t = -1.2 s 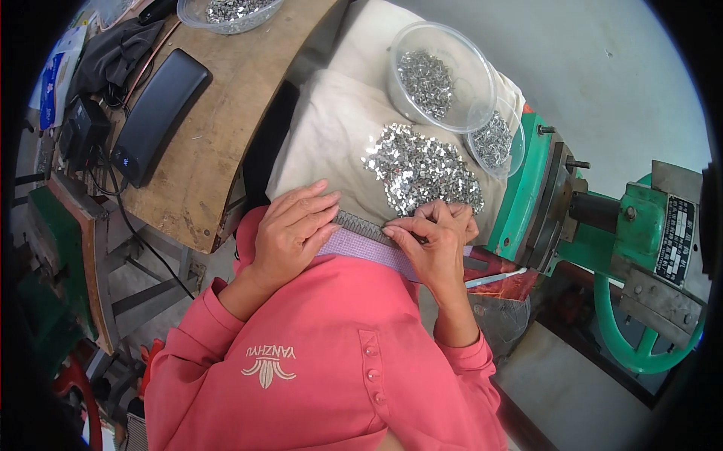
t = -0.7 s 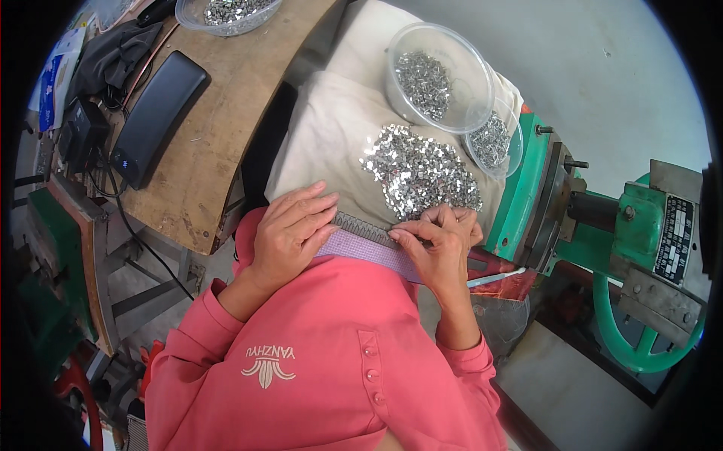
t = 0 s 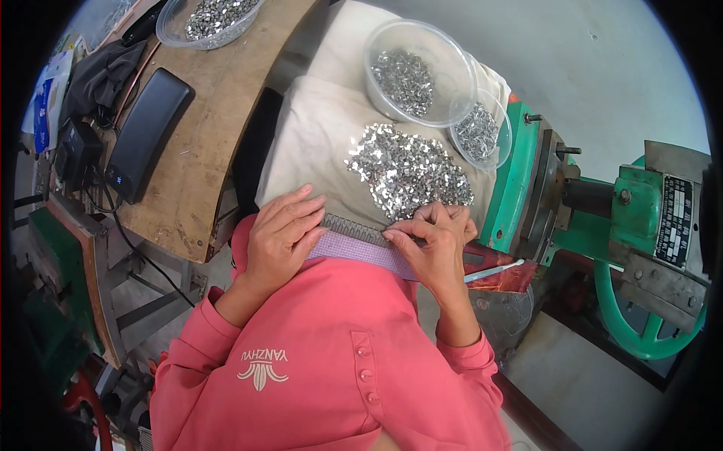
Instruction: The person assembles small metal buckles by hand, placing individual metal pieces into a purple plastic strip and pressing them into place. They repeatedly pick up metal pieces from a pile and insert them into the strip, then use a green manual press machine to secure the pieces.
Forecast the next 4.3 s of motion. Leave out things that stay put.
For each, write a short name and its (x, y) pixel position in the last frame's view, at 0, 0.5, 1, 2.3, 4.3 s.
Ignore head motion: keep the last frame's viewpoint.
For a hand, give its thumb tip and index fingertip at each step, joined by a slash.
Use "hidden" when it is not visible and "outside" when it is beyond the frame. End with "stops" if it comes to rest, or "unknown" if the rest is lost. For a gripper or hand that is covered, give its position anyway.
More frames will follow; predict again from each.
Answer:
left hand: (320, 229)/(320, 213) (310, 224)/(312, 214) (315, 215)/(308, 210) (367, 183)/(372, 177) (308, 214)/(299, 216)
right hand: (387, 236)/(393, 228) (435, 215)/(441, 213) (444, 195)/(450, 190) (408, 255)/(412, 251) (368, 247)/(371, 227)

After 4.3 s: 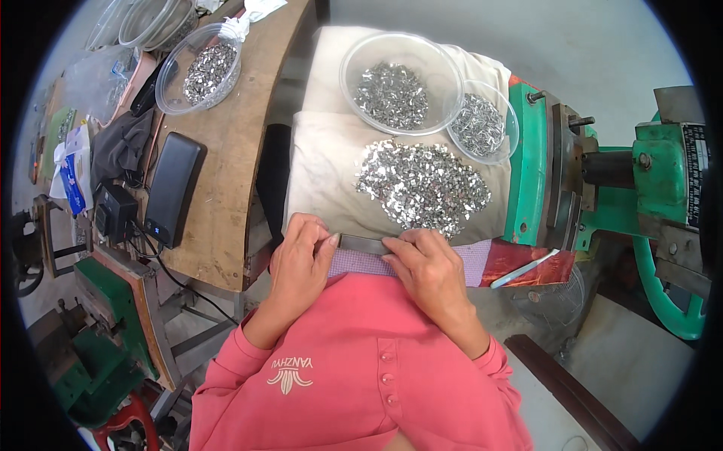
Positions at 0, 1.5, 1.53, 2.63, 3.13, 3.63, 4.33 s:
gray slotted metal strip: (363, 245) (372, 260) (374, 260) (385, 258) stops
left hand: (330, 237)/(323, 240) (342, 263)/(341, 248) (343, 263)/(342, 248) (360, 265)/(365, 249) (362, 265)/(366, 249) (363, 264)/(366, 249) (355, 263)/(361, 248)
right hand: (392, 260)/(391, 241) (403, 273)/(408, 256) (404, 272)/(410, 256) (409, 264)/(408, 254) (424, 259)/(422, 255) (415, 263)/(416, 256) (405, 269)/(410, 253)

